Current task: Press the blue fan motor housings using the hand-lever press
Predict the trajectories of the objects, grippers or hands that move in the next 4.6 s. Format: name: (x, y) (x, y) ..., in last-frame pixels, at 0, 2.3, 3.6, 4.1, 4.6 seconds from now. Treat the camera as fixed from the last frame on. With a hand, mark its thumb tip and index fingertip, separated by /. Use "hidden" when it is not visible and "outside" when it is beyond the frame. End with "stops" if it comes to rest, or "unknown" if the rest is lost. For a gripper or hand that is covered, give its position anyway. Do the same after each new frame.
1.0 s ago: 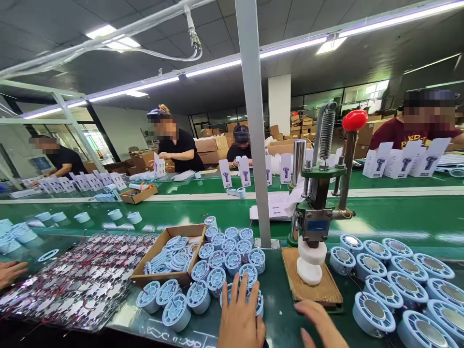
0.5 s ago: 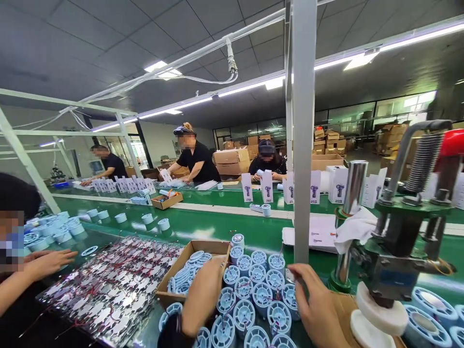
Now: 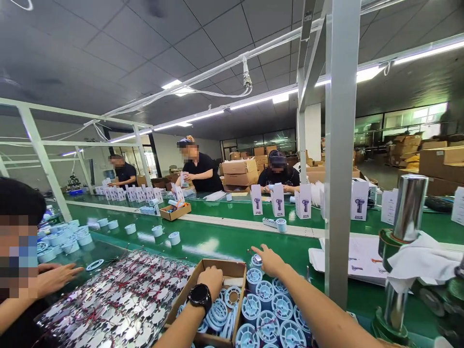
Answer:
blue fan motor housing with metal disc: (257, 262) outside outside outside outside
right hand: (258, 268)/(255, 254) outside outside unknown

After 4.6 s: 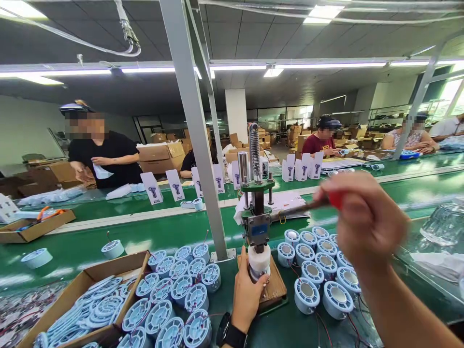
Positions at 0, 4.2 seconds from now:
press lever with red knob: (312, 205) (284, 175)
left hand: (263, 275)/(244, 246) outside/(210, 325)
right hand: (327, 173)/(308, 174) (209, 324)/(199, 324)

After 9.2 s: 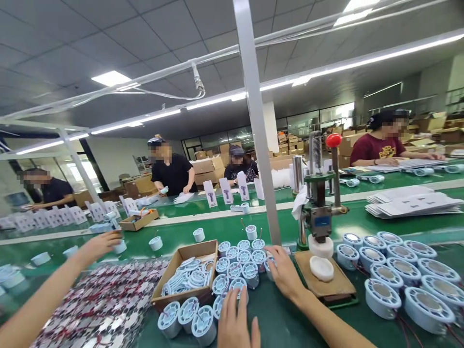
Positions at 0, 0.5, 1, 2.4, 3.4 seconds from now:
right hand: (271, 264)/(263, 255) (266, 264)/(258, 262) (268, 271)/(262, 273) (275, 266)/(264, 264) (288, 304)/(275, 282)

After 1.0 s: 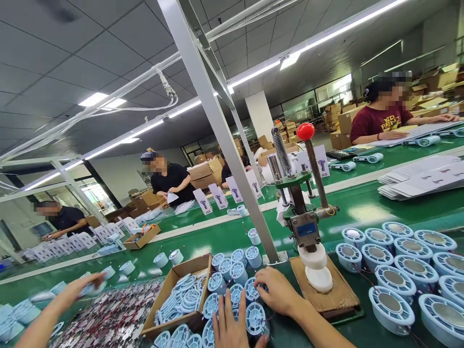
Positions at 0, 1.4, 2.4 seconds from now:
right hand: (259, 288)/(253, 291) (267, 280)/(256, 279) (281, 328)/(265, 303)

